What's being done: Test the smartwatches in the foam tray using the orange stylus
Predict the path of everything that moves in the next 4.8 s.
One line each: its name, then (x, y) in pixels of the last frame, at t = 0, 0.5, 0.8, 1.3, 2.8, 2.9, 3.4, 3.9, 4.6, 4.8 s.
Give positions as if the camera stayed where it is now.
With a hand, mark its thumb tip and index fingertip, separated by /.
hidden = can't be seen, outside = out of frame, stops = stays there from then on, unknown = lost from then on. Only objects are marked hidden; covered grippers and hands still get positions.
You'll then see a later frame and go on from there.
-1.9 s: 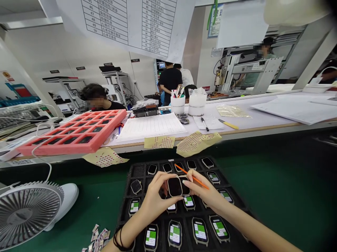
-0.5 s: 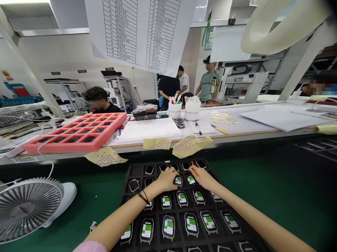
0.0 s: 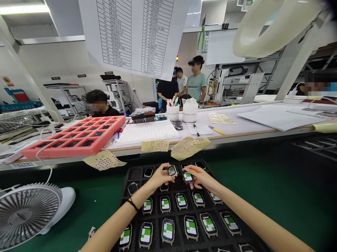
orange stylus: (194, 169) (184, 170) (185, 170) stops
silver smartwatch: (172, 171) (166, 174) (166, 175) (166, 177) (166, 176) (166, 176) (166, 179) (166, 174) (165, 179) (166, 177)
purple smartwatch: (187, 176) (178, 175) (178, 176) (178, 177) (177, 176) (177, 176) (180, 177) (178, 176) (180, 179) (181, 178)
left hand: (175, 179)/(173, 168) (166, 169)/(167, 169) (169, 174)/(167, 171) (168, 174)/(168, 172) (168, 174)/(167, 171) (168, 174)/(167, 171) (165, 172)/(168, 173) (170, 178)/(167, 169) (168, 174)/(167, 174) (170, 180)/(167, 172)
right hand: (184, 169)/(182, 171) (177, 175)/(175, 170) (179, 172)/(175, 172) (180, 174)/(176, 171) (178, 180)/(175, 171) (178, 179)/(175, 172) (180, 172)/(177, 172) (178, 180)/(176, 171) (179, 174)/(176, 174) (180, 171)/(177, 174)

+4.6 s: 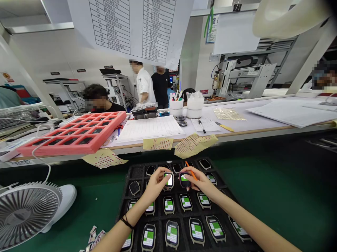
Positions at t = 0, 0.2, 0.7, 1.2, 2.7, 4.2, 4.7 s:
silver smartwatch: (168, 180) (170, 177) (166, 179) (168, 179) (169, 178) (171, 176) (176, 183)
left hand: (171, 174)/(170, 174) (174, 180)/(171, 172) (168, 170)/(168, 173) (172, 175)/(170, 173) (175, 180)/(172, 173) (175, 183)/(172, 168) (179, 189)/(178, 175)
right hand: (184, 175)/(181, 174) (185, 171)/(182, 173) (183, 180)/(179, 173) (183, 179)/(181, 173) (182, 182)/(180, 175) (183, 180)/(181, 171) (183, 174)/(177, 173)

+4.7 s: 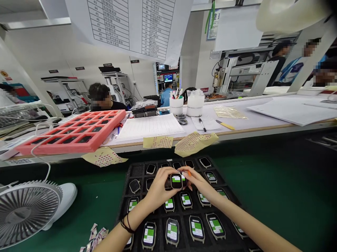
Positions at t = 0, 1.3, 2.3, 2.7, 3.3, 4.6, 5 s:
orange stylus: hidden (187, 183) (206, 174) (206, 176) (205, 177) (193, 178) (196, 176)
silver smartwatch: (176, 181) (177, 188) (171, 181) (170, 181) (172, 182) (179, 179) (174, 176)
purple smartwatch: (184, 177) (183, 186) (178, 180) (177, 180) (179, 181) (186, 179) (185, 178)
left hand: (179, 187)/(178, 173) (178, 195)/(184, 178) (177, 189)/(176, 171) (176, 189)/(175, 171) (176, 190)/(176, 171) (179, 188)/(187, 184) (175, 183)/(169, 163)
right hand: (183, 172)/(177, 172) (180, 191)/(174, 178) (208, 168)/(196, 178) (206, 171)/(194, 181) (205, 170)/(192, 182) (184, 181)/(195, 182) (189, 173)/(198, 180)

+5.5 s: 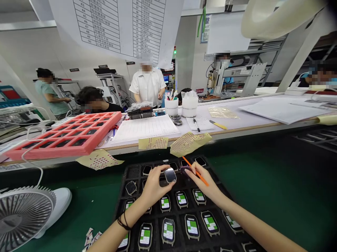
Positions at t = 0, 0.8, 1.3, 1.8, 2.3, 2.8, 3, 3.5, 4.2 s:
orange stylus: (196, 172) (209, 165) (210, 167) (196, 165) (187, 167) (187, 171) stops
silver smartwatch: (170, 175) (176, 182) (176, 182) (176, 182) (176, 182) hidden hidden hidden hidden
purple smartwatch: (186, 172) (191, 179) (191, 179) hidden hidden hidden hidden hidden hidden
silver smartwatch: (129, 206) (129, 209) (128, 211) (150, 175) (163, 174) (162, 175) (163, 175) (163, 178) (163, 178)
silver smartwatch: (206, 176) (206, 176) (206, 176) (184, 172) (177, 171) (178, 175) stops
left hand: (171, 181)/(169, 168) (131, 206)/(132, 197) (133, 218)/(135, 200) (153, 179)/(151, 167) (162, 169)/(164, 168) (167, 178)/(164, 168) (165, 175)/(164, 168) (165, 175)/(165, 171) (163, 173)/(165, 171)
right hand: (186, 170)/(196, 176) (204, 166)/(203, 171) (202, 166)/(200, 171) (183, 167)/(179, 165) (177, 172)/(175, 166) (179, 170)/(174, 168) (178, 175)/(174, 169) stops

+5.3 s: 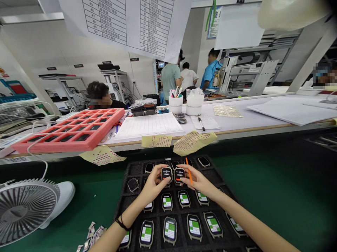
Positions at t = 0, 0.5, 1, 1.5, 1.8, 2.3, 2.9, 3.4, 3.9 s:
silver smartwatch: (180, 176) (181, 176) (182, 177) (181, 175) (184, 177) (184, 178) (184, 176) (180, 176) (186, 179)
right hand: (181, 178)/(177, 168) (180, 177)/(177, 169) (183, 171)/(178, 170) (181, 177)/(177, 167) (183, 172)/(178, 170) (183, 172)/(179, 170) (184, 169)/(178, 168) (181, 180)/(177, 168) (183, 171)/(180, 172)

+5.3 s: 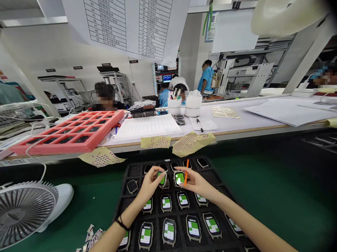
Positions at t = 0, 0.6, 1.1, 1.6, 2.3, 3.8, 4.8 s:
orange stylus: (186, 172) (189, 171) (188, 172) (184, 178) (185, 183) (212, 185) (209, 189)
silver smartwatch: (162, 178) (162, 179) (165, 175) (173, 185) (175, 193) (172, 187) (173, 188)
silver smartwatch: (180, 178) (185, 178) (181, 178) (179, 183) (181, 191) (177, 186) (178, 186)
left hand: (164, 172)/(163, 173) (164, 171)/(164, 172) (171, 183)/(166, 169) (173, 190)/(176, 176) (173, 196)/(180, 182) (177, 196)/(175, 178) (177, 195)/(177, 178)
right hand: (179, 184)/(174, 170) (180, 175)/(176, 170) (179, 180)/(175, 169) (177, 179)/(171, 171) (182, 196)/(172, 181) (207, 180)/(195, 192) (200, 183)/(187, 194)

